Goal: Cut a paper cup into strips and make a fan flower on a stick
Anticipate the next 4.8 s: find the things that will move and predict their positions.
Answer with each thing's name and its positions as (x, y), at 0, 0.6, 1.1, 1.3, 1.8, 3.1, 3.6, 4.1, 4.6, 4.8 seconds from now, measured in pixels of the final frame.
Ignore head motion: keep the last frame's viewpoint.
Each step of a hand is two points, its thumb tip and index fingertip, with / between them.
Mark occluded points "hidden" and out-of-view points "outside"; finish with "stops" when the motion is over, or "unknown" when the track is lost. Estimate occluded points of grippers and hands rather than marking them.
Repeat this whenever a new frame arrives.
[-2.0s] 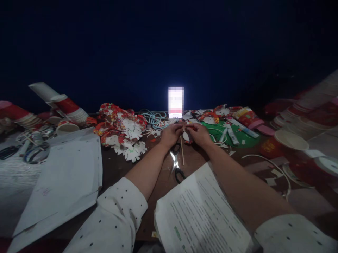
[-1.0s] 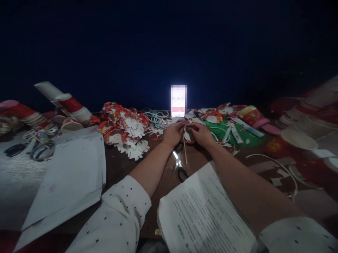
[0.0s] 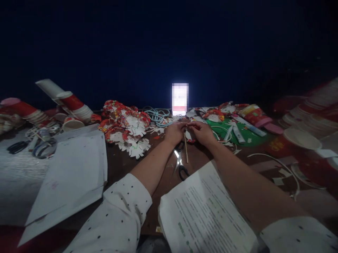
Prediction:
right hand: (188, 127)/(187, 125) (188, 127)/(187, 125) (189, 127)/(187, 125) (189, 127)/(187, 125) (189, 127)/(187, 125) (188, 128)/(186, 126) (187, 129)/(185, 127) (196, 119)/(194, 116) (190, 126)/(188, 120) (190, 127)/(186, 122)

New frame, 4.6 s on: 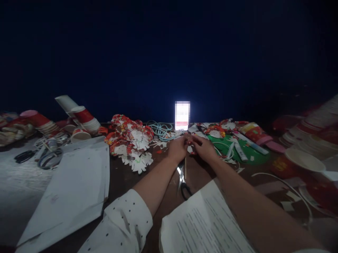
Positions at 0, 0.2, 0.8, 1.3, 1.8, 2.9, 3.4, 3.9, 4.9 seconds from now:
red and white paper fan flower: (191, 147) (190, 148) (189, 144) (191, 139) (190, 143) (189, 144) (187, 140) (191, 140) (192, 142)
left hand: (188, 143)/(188, 141) (189, 144)/(189, 141) (186, 140)/(186, 140) (185, 137)/(184, 137) (188, 140)/(188, 136) (187, 140)/(187, 137) (180, 137)/(180, 135) (186, 138)/(185, 136) (191, 142)/(193, 134)

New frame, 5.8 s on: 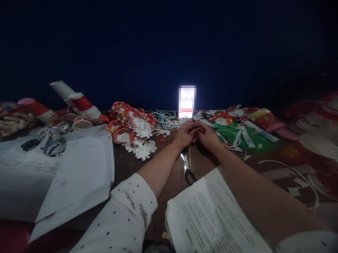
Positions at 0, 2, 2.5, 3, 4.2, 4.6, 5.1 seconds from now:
red and white paper fan flower: (196, 132) (195, 125) (195, 125) (195, 125) (192, 127) stops
left hand: (198, 129)/(201, 126) (194, 127)/(193, 121) unknown
right hand: (197, 131)/(193, 121) (196, 128)/(197, 122) (196, 128)/(198, 123) (195, 128)/(197, 123) (196, 125)/(198, 116) (199, 124)/(197, 118) (196, 126)/(197, 118)

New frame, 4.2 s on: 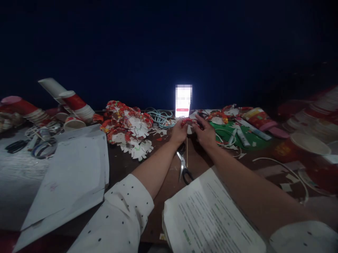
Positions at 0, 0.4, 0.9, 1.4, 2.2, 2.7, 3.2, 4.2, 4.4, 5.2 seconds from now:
red and white paper fan flower: (189, 126) (189, 127) (189, 127) (190, 127) (191, 128) (190, 128) (190, 132) stops
left hand: (188, 122)/(190, 119) (189, 124)/(191, 120) (190, 124)/(192, 122) (190, 124)/(191, 118) (189, 127)/(193, 120) (190, 127)/(191, 121) (175, 119)/(179, 120) (187, 131)/(187, 128) stops
right hand: (193, 124)/(194, 115) (195, 123)/(194, 117) (193, 125)/(193, 117) (193, 125)/(192, 118) (194, 125)/(192, 118) (193, 125)/(193, 118) (207, 118)/(206, 113) (195, 130)/(191, 124) (193, 130)/(189, 123) (192, 129)/(189, 127)

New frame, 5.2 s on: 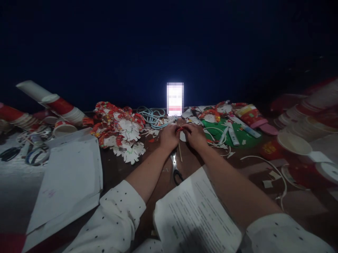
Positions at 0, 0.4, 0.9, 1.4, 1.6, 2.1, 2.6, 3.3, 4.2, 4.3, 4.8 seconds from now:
right hand: (183, 129)/(181, 127) (183, 130)/(180, 126) (183, 129)/(181, 124) (202, 120)/(198, 115) (200, 119)/(196, 118) (187, 138)/(191, 135) (187, 133)/(189, 125) (189, 132)/(189, 129) (188, 132)/(186, 124) (188, 132)/(185, 124) (185, 131)/(183, 124)

